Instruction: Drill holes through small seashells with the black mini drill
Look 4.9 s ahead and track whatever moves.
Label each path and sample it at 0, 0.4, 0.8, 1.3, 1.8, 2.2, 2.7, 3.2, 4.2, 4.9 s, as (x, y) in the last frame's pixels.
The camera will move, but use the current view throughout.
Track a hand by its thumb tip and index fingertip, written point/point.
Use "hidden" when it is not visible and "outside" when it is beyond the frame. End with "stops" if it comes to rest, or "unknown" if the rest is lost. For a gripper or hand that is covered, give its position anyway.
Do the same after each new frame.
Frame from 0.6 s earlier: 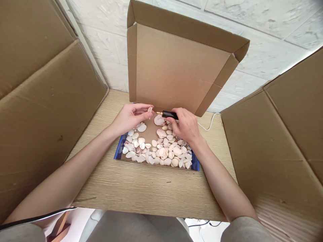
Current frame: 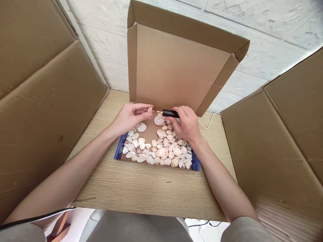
left hand: (156, 114)/(154, 108) (155, 114)/(155, 109) (158, 117)/(156, 111) (158, 119)/(157, 113) (155, 111)/(153, 106) (155, 113)/(154, 107) (156, 113)/(155, 109) (156, 114)/(155, 109) (157, 114)/(154, 109) (158, 120)/(157, 114)
right hand: (168, 117)/(171, 112) (166, 120)/(169, 117) (166, 120)/(168, 113) (164, 123)/(164, 115) (170, 116)/(170, 109) (172, 114)/(173, 106) (173, 114)/(175, 108) (172, 113)/(174, 108) (169, 116)/(171, 112) (164, 123)/(164, 115)

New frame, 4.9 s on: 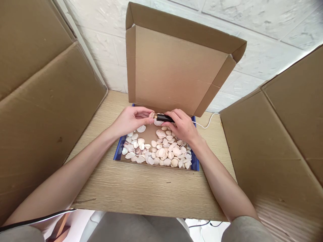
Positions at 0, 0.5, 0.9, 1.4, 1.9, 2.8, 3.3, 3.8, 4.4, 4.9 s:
black mini drill: (166, 118) (166, 119) (166, 118) (169, 118) (168, 116) (172, 111) stops
small pink-and-white seashell: (151, 115) (152, 116) (151, 114) (151, 112) (150, 110) (148, 108) (150, 112) stops
left hand: (157, 121)/(156, 114) (157, 122)/(156, 116) (157, 119)/(155, 114) (156, 116)/(154, 112) (155, 113)/(153, 109) (154, 111)/(152, 105) (155, 114)/(156, 109) stops
right hand: (163, 123)/(163, 116) (162, 126)/(162, 117) (163, 123)/(163, 115) (166, 120)/(166, 113) (165, 120)/(166, 114) (169, 116)/(169, 108) (171, 115)/(171, 106) (168, 119)/(168, 111) (169, 116)/(171, 108) (169, 116)/(171, 111)

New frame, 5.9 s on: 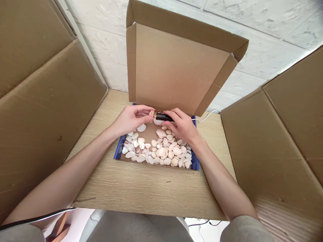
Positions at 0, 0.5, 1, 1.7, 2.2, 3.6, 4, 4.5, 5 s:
black mini drill: (166, 117) (166, 117) (169, 115) (170, 118) (170, 116) stops
small pink-and-white seashell: (151, 114) (152, 113) (146, 106) (149, 109) stops
left hand: (157, 118)/(156, 112) (158, 117)/(156, 111) (152, 107)/(151, 102) (155, 112)/(154, 107) (156, 112)/(154, 107) (157, 117)/(155, 108) stops
right hand: (163, 123)/(163, 113) (164, 122)/(163, 114) (168, 118)/(167, 111) (168, 119)/(167, 118) (169, 118)/(168, 114) (169, 121)/(168, 115) (168, 123)/(167, 115) (167, 122)/(168, 118) (168, 121)/(170, 115)

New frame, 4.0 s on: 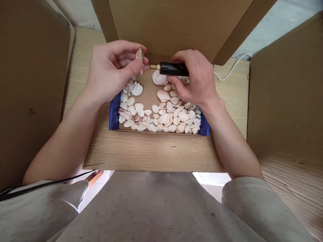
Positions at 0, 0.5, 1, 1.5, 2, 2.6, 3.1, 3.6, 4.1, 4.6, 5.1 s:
black mini drill: (176, 69) (173, 71) (175, 68) (174, 68) (173, 65) (170, 67) (170, 68) (169, 69) (169, 65) (175, 58) (177, 56)
small pink-and-white seashell: (140, 57) (139, 56) (139, 57) (141, 59) (138, 53) (139, 57) (140, 56) (140, 57) (136, 52) (132, 49) (136, 52)
left hand: (147, 69)/(146, 51) (147, 68)/(144, 51) (148, 65)/(145, 51) (152, 71)/(149, 54) (146, 59)/(145, 47) (146, 61)/(146, 49) (147, 61)/(146, 50) (148, 63)/(146, 51) (144, 56)/(143, 46) (141, 51)/(138, 37) (146, 60)/(145, 47)
right hand: (169, 79)/(168, 67) (168, 78)/(169, 72) (169, 76)/(171, 67) (170, 74)/(168, 68) (170, 75)/(168, 62) (167, 74)/(165, 63) (168, 72)/(168, 68) (167, 73)/(168, 67) (168, 72)/(169, 62) (174, 66)/(173, 53) (175, 63)/(175, 54)

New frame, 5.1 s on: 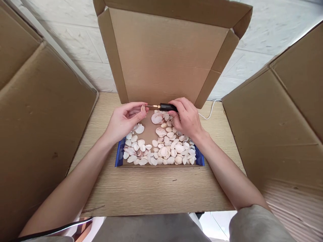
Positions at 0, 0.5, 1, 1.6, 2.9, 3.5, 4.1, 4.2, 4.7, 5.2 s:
black mini drill: (170, 108) (168, 112) (169, 112) (169, 108) (168, 111) (166, 114) (165, 116) stops
small pink-and-white seashell: (143, 109) (144, 111) (144, 112) (144, 111) (143, 109) (144, 110) (146, 113) (147, 114) (149, 113) (150, 115)
left hand: (150, 113)/(148, 105) (151, 114)/(149, 107) (151, 115)/(150, 108) (151, 114)/(150, 108) (148, 114)/(148, 105) (147, 115)/(147, 106) (151, 118)/(150, 109) (151, 118)/(150, 109) (153, 120)/(152, 110) (155, 124)/(153, 109)
right hand: (169, 112)/(168, 106) (168, 114)/(166, 109) (169, 114)/(168, 110) (168, 112)/(169, 104) (169, 115)/(166, 110) (166, 119)/(165, 113) (163, 122)/(163, 114) stops

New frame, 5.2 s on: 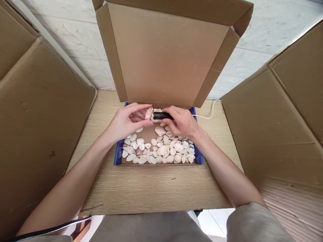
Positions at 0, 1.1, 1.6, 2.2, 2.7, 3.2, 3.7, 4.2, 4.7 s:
black mini drill: (164, 116) (168, 107) stops
small pink-and-white seashell: (149, 114) (143, 108) stops
left hand: (154, 123)/(153, 107) (150, 116)/(146, 102) (150, 118)/(147, 103) (150, 117)/(146, 103) (150, 117)/(146, 103) (150, 117)/(146, 103) (150, 119)/(148, 105) stops
right hand: (163, 120)/(161, 114) (167, 111)/(167, 105) (164, 116)/(164, 108) (167, 113)/(167, 106) (169, 112)/(167, 102) (166, 115)/(167, 109) (168, 112)/(168, 110) (166, 113)/(167, 107) (167, 112)/(166, 105)

